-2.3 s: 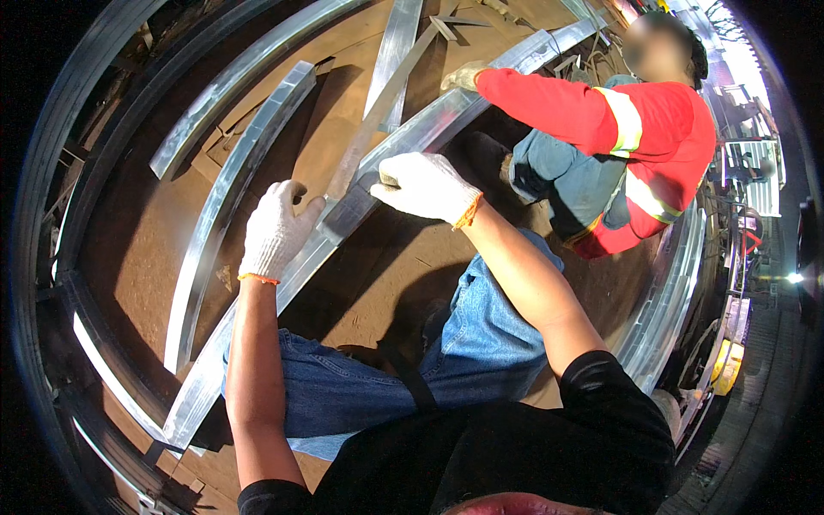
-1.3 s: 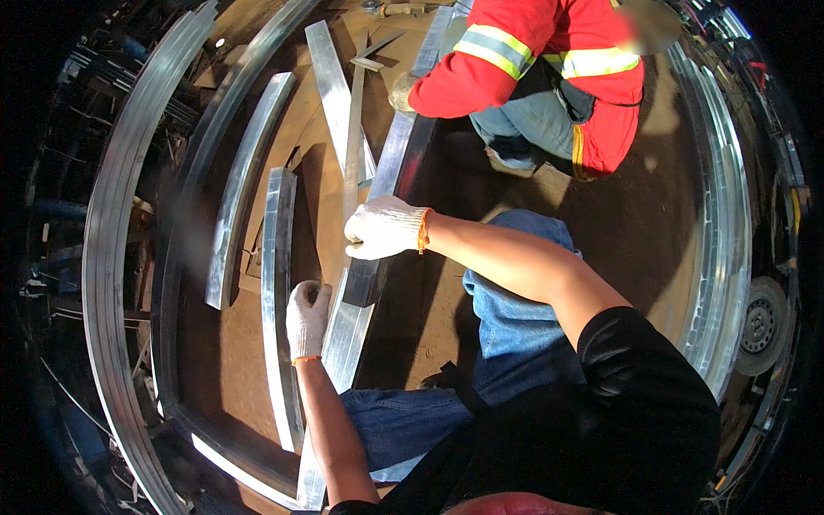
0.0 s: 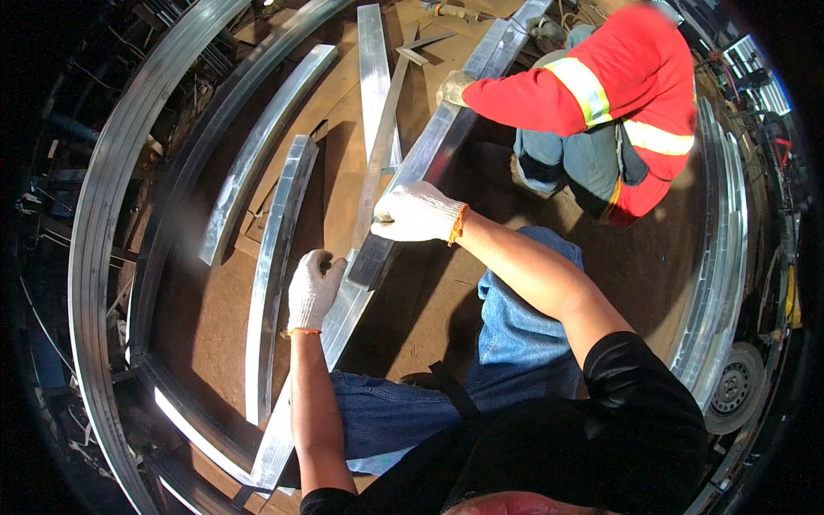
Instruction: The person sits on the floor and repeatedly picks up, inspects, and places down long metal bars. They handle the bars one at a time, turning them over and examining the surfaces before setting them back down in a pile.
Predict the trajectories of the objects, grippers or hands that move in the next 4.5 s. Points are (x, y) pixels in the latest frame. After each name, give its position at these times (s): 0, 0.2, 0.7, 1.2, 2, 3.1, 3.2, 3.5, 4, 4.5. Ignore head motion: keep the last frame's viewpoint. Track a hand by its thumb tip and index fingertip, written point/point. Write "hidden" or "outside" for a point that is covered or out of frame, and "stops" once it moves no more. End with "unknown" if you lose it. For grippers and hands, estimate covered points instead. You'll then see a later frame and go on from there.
curved silver metal bar with notched side: (273, 264) (273, 264) (273, 264) (272, 266) (264, 257) (312, 258) (313, 258) (314, 286) (328, 293) (331, 287)
left hand: (342, 261)/(328, 257) (343, 262)/(328, 257) (338, 261)/(323, 257) (280, 306)/(252, 299) (262, 307)/(244, 304) (309, 291)/(288, 283) (311, 292)/(290, 284) (320, 319)/(299, 311) (330, 342)/(309, 329) (332, 341)/(311, 327)
right hand: (376, 229)/(392, 221) (377, 229)/(393, 220) (376, 228)/(395, 220) (379, 233)/(400, 222) (374, 268)/(396, 254) (347, 279)/(369, 262) (348, 279)/(370, 263) (357, 280)/(374, 263) stops

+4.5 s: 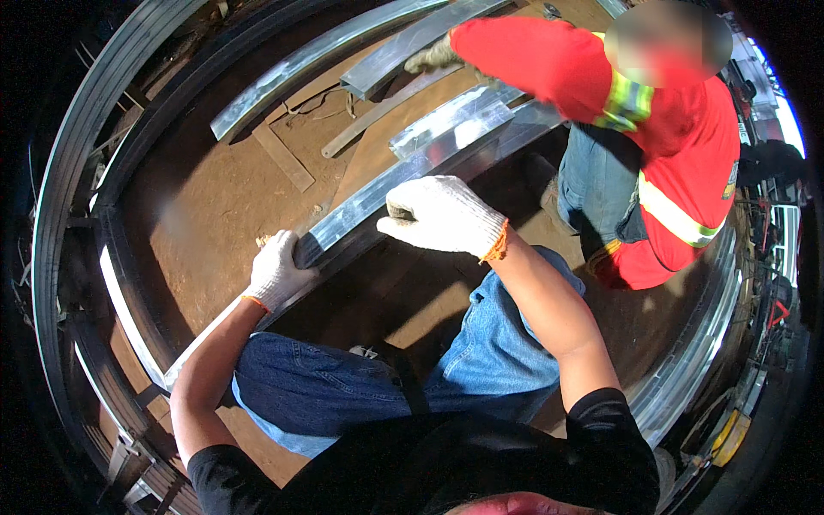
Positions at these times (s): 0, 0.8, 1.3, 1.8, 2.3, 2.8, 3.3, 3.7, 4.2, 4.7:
curved silver metal bar with notched side: (354, 215) (465, 135) (534, 183) (506, 178) (493, 158) (493, 150) stops
left hand: (313, 271)/(298, 248) (460, 169)/(449, 156) (394, 245)/(375, 219) (399, 271)/(395, 274) (388, 243)/(364, 233) (400, 246)/(369, 223) (252, 397)/(253, 409) (260, 503)/(255, 506) (114, 383)/(116, 382) (305, 105)/(282, 94)
right hand: (384, 224)/(407, 217) (394, 204)/(414, 194) (393, 205)/(409, 197) (390, 202)/(408, 195) (398, 200)/(414, 192) (402, 201)/(415, 191) (462, 277)/(465, 255) (553, 404)/(562, 395) (482, 339)/(472, 340) (367, 253)/(367, 255)

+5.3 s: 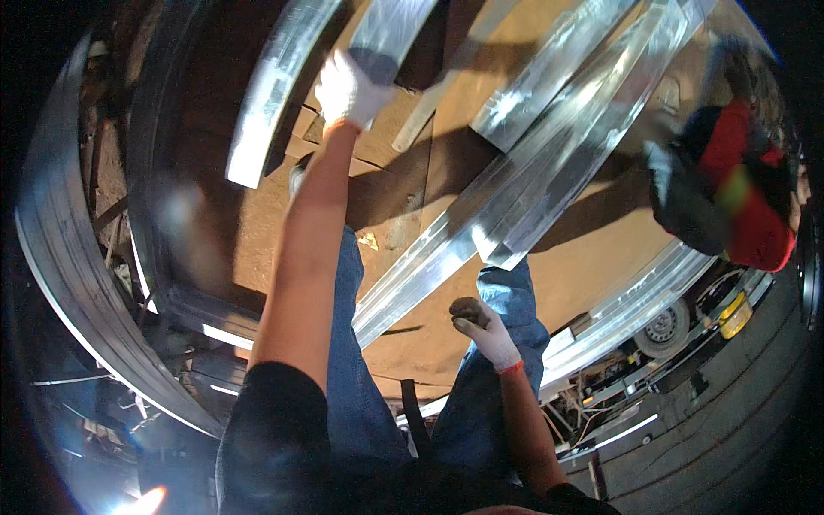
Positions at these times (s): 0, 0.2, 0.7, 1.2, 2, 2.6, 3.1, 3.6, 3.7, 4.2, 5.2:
smooth curved silver metal bar: (399, 15) (398, 28) (393, 29) (426, 97) stops
left hand: (385, 86)/(334, 52) (361, 171)/(325, 147) (359, 157)/(324, 135) (241, 326)/(233, 316) outside (500, 442)/(492, 429) (528, 445)/(526, 436) (527, 439)/(520, 430) (505, 409)/(496, 401) (465, 297)/(452, 286) (467, 269)/(452, 252)
right hand: (454, 322)/(453, 307) (454, 319)/(451, 309) (457, 324)/(453, 316) (533, 322)/(527, 333) (635, 352)/(625, 353) (592, 405)/(593, 387) (597, 419)/(598, 407) (583, 419)/(588, 403) (551, 396)/(553, 378) (495, 300)/(494, 285) (490, 278)/(491, 257)

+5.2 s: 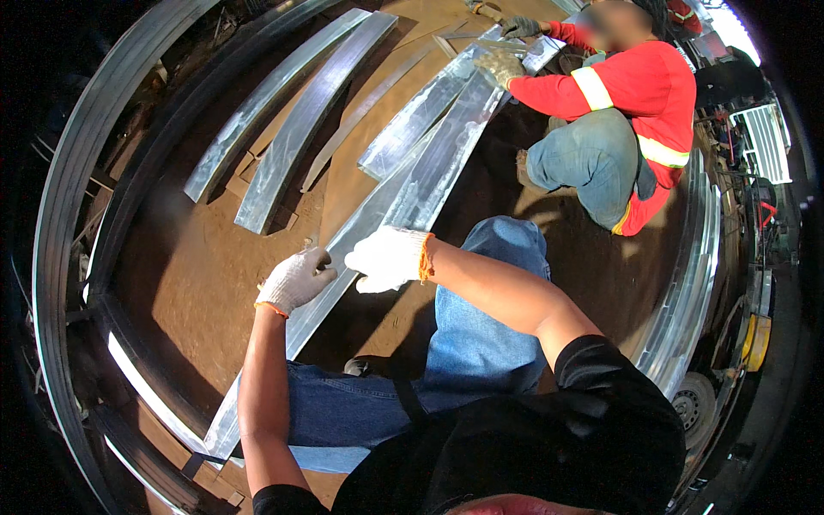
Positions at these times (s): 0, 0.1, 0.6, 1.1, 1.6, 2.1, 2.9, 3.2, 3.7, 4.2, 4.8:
curved silver metal bar with notched side: (440, 161) (440, 161) (440, 161) (440, 161) (451, 151) (448, 149) (429, 150) (434, 159) (423, 167) (420, 172) (417, 171)
left hand: (333, 273)/(324, 265) (335, 272)/(325, 265) (337, 272)/(326, 265) (341, 269)/(329, 261) (398, 258)/(374, 234) (415, 257)/(377, 217) (375, 253)/(355, 216) (377, 257)/(358, 220) (344, 267)/(325, 258) (350, 272)/(333, 261) (350, 274)/(331, 263)
right hand: (360, 285)/(364, 266) (362, 287)/(364, 267) (363, 290)/(365, 271) (364, 280)/(367, 261) (363, 254)/(368, 239) (400, 184)/(433, 169) (410, 161)/(433, 171) (405, 188)/(438, 174) (397, 197)/(417, 186) (399, 206)/(412, 188) (396, 209)/(411, 187)

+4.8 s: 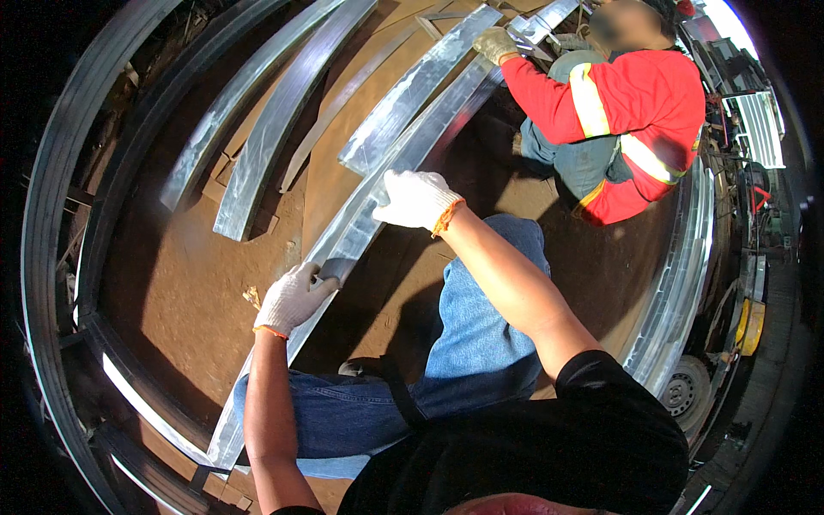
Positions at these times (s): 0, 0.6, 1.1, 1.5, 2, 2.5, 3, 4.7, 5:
left hand: (336, 284)/(315, 270) (338, 284)/(318, 269) (338, 284)/(319, 267) (338, 284)/(316, 267) (338, 285)/(318, 267) (339, 284)/(319, 266) (340, 284)/(319, 265) (338, 279)/(316, 236) (347, 278)/(311, 229)
right hand: (381, 210)/(396, 184) (379, 209)/(395, 182) (377, 209)/(395, 181) (377, 209)/(395, 181) (377, 210)/(395, 181) (376, 210)/(394, 181) (375, 209)/(396, 183) (395, 176)/(431, 168) (389, 203)/(398, 168)

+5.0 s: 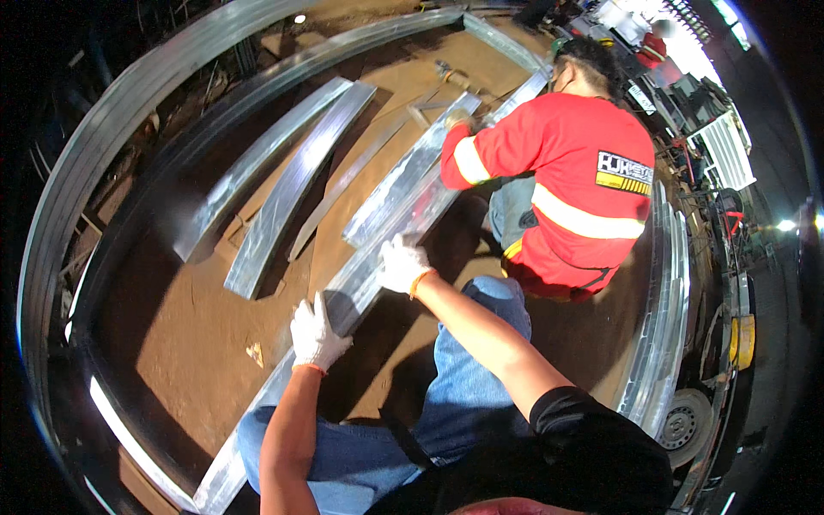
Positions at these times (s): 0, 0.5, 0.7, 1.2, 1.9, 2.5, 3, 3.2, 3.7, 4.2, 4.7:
right hand: (382, 275)/(390, 245) (372, 285)/(380, 261) (373, 284)/(381, 259) (371, 284)/(379, 259) (373, 292)/(379, 257) (372, 283)/(382, 259) (373, 283)/(381, 259) (373, 283)/(381, 259) (376, 286)/(382, 258) stops

